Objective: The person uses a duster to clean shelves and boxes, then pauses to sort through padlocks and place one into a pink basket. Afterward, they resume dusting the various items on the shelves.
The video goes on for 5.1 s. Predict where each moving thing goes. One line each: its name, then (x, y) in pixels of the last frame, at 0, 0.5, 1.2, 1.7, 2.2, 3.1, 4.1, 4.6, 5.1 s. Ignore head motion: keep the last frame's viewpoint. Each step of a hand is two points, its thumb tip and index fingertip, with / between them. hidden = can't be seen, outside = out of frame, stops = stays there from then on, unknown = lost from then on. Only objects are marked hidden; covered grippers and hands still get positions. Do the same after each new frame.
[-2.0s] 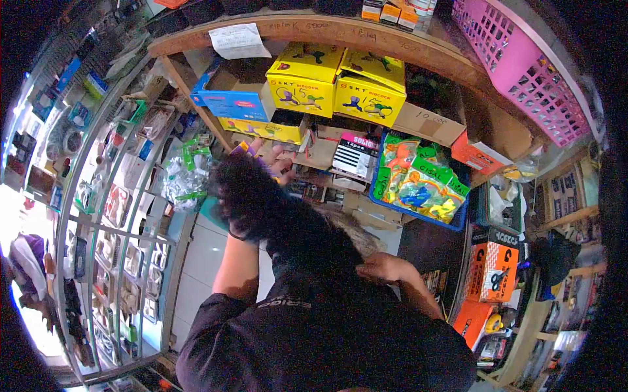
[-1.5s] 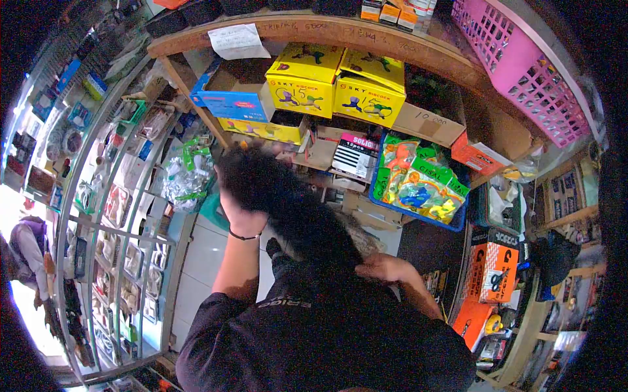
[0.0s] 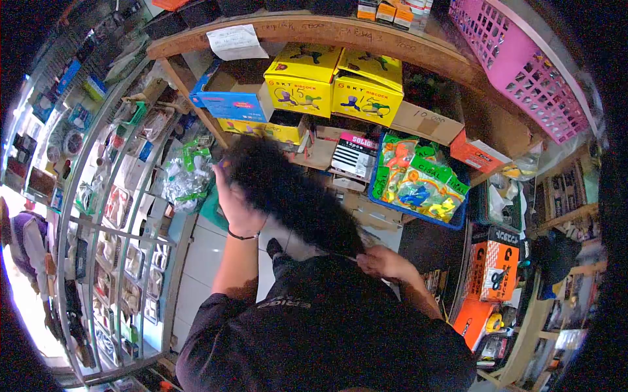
black feather duster: (297, 202) (292, 209) (331, 186) (306, 212) (295, 223) (304, 201) (290, 221) (292, 221) (295, 213)
small purple and white padlock package: hidden hidden (261, 176) (265, 171) (269, 166) hidden (268, 169) (269, 166) (261, 174)
left hand: (223, 163)/(256, 141) (223, 163)/(255, 140) (236, 166)/(259, 157) (252, 172)/(268, 160) (233, 168)/(267, 150) (234, 167)/(265, 149) (235, 166)/(262, 146) (243, 163)/(266, 147) (238, 167)/(264, 147)
right hand: (358, 262)/(365, 270) (360, 261)/(366, 266) (369, 256)/(378, 270) (360, 265)/(373, 275) stops

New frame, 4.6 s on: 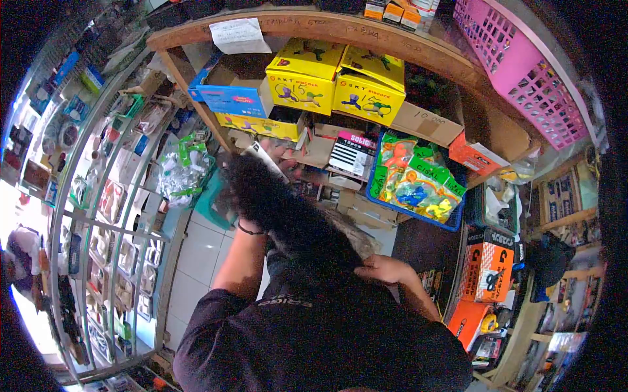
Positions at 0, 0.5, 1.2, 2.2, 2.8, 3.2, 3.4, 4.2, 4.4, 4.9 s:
black feather duster: (289, 219) (293, 210) (307, 193) (289, 217) (303, 198) (298, 203) (310, 188) (307, 192) (291, 217) (293, 221)
small purple and white padlock package: (269, 163) (261, 170) (249, 180) hidden hidden hidden (257, 178) (250, 179) (272, 164) (272, 165)

